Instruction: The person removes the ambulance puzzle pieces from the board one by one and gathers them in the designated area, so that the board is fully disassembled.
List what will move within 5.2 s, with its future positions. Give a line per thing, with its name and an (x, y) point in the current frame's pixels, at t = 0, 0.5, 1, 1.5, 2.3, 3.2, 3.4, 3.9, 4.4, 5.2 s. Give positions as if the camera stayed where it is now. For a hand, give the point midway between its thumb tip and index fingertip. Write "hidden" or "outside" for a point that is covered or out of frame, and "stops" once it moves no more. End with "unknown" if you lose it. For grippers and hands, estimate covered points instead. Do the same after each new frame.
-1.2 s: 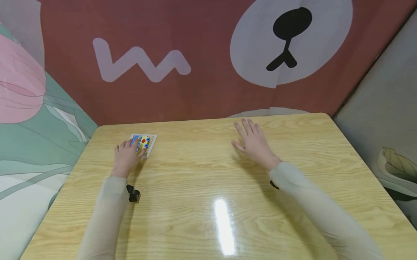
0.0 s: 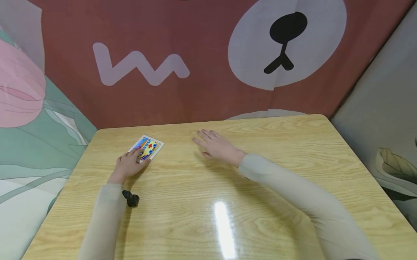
white ambulance puzzle board: (147, 149) (155, 150) (160, 153) (165, 156) (176, 155) (200, 155) (203, 154) (206, 154) (212, 153) (216, 154)
left hand: (148, 154) (154, 156) (159, 158) (164, 159) (173, 158) unknown
right hand: (199, 146) (181, 150) (177, 153) (174, 160) (186, 162) (211, 159) (211, 157) unknown

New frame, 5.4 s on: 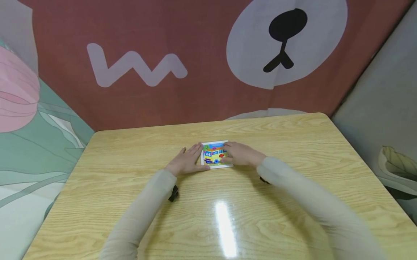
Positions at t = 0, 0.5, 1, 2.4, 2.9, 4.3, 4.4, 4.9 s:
right hand: (222, 154) (212, 146) (209, 148) (209, 148) (209, 148) (208, 145) (208, 143) (210, 140)

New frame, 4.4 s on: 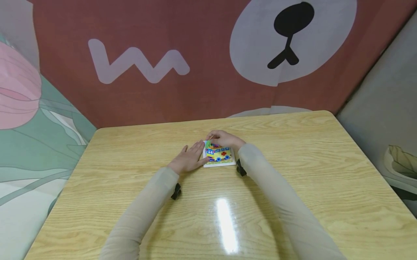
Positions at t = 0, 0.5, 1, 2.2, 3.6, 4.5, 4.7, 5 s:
green corner puzzle piece: (208, 144) (209, 142) (216, 135) (247, 130) (251, 135) stops
right hand: (210, 141) (213, 138) (221, 131) (252, 126) (256, 132) stops

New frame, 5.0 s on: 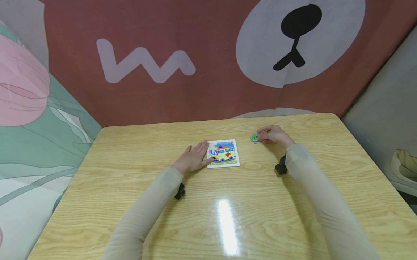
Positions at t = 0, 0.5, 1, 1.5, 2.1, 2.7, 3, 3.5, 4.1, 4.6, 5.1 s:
right hand: (259, 135) (258, 134) (246, 134) (228, 142) (222, 146) stops

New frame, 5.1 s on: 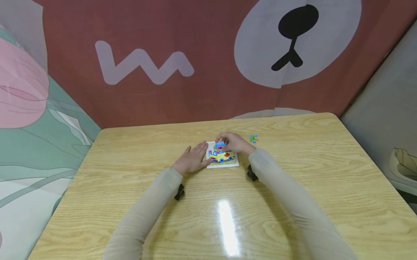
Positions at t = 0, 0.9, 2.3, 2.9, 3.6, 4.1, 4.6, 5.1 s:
blue and red edge puzzle piece: (220, 145) (222, 141) (252, 130) (263, 132) (271, 134) stops
right hand: (220, 146) (224, 141) (259, 127) (270, 129) (278, 131) (279, 133) stops

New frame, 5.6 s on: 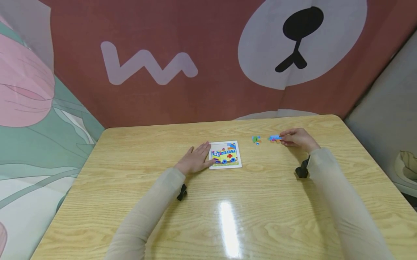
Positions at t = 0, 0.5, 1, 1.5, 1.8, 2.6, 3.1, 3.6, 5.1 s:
right hand: (282, 137) (282, 137) (276, 134) (250, 136) (238, 142) (232, 148) stops

